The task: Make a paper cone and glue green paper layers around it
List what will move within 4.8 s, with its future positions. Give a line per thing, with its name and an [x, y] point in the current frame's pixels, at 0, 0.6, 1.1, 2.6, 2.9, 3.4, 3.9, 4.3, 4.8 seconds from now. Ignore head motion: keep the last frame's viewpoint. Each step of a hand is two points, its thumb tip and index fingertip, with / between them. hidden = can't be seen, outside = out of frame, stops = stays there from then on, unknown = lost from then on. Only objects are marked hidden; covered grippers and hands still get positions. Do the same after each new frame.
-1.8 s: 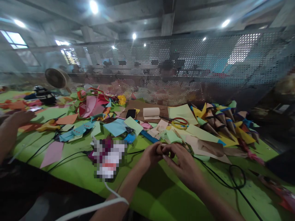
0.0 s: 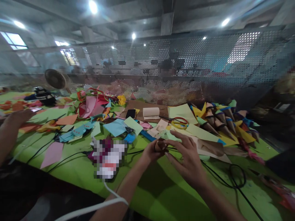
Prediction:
brown paper cone: [160, 146] [162, 149] [161, 147] [159, 148] [160, 149] [161, 151] [159, 149] [165, 150] [165, 154]
right hand: [169, 152]/[164, 143] [164, 155]/[161, 149] [168, 153]/[163, 150] [166, 154]/[162, 149] [165, 155]/[161, 151] [165, 157]/[161, 156] [165, 155]/[161, 151] [173, 136]/[170, 132] [161, 126]/[160, 127]

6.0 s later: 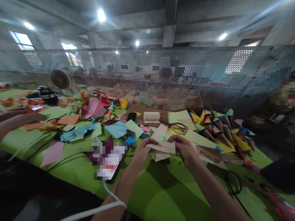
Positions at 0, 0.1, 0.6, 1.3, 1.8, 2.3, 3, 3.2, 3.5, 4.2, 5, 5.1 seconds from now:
brown paper cone: [161, 160] [161, 160] [161, 160] [161, 160] [164, 158] [162, 147] [164, 151] [164, 151] [163, 151] [164, 157] [162, 151] [161, 150]
beige paper scrap: [163, 149] [164, 148] [160, 147] [163, 143] [174, 137] [181, 145] [173, 149] [173, 150] [168, 152] hidden hidden hidden
left hand: [155, 146]/[156, 144] [153, 145]/[157, 143] [157, 145]/[154, 135] [156, 142]/[155, 142] [165, 158]/[161, 143] [164, 153]/[163, 148] [168, 158]/[166, 152] [170, 159]/[167, 152] [170, 158]/[166, 152] [170, 166]/[167, 159] [170, 161]/[167, 151] [170, 160]/[166, 150]
right hand: [170, 143]/[171, 141] [172, 142]/[172, 141] [166, 147]/[166, 138] [171, 140]/[168, 136] [173, 140]/[176, 137] [177, 146]/[177, 144] [170, 148]/[165, 150] [171, 151]/[167, 147] [171, 153]/[164, 150] [168, 156]/[168, 153] [170, 151]/[165, 152] [167, 154]/[163, 153]

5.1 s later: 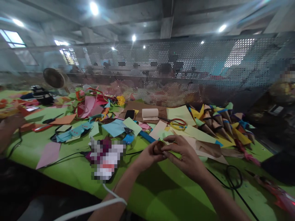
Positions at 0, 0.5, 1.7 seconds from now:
right hand: [166, 151]/[161, 151] [165, 151]/[162, 148] [163, 154]/[159, 145]

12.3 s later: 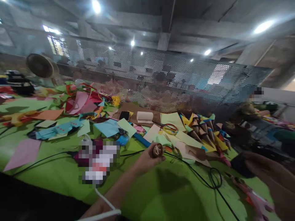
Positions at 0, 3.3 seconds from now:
left hand: [168, 159]/[162, 149] [157, 161]/[157, 149]

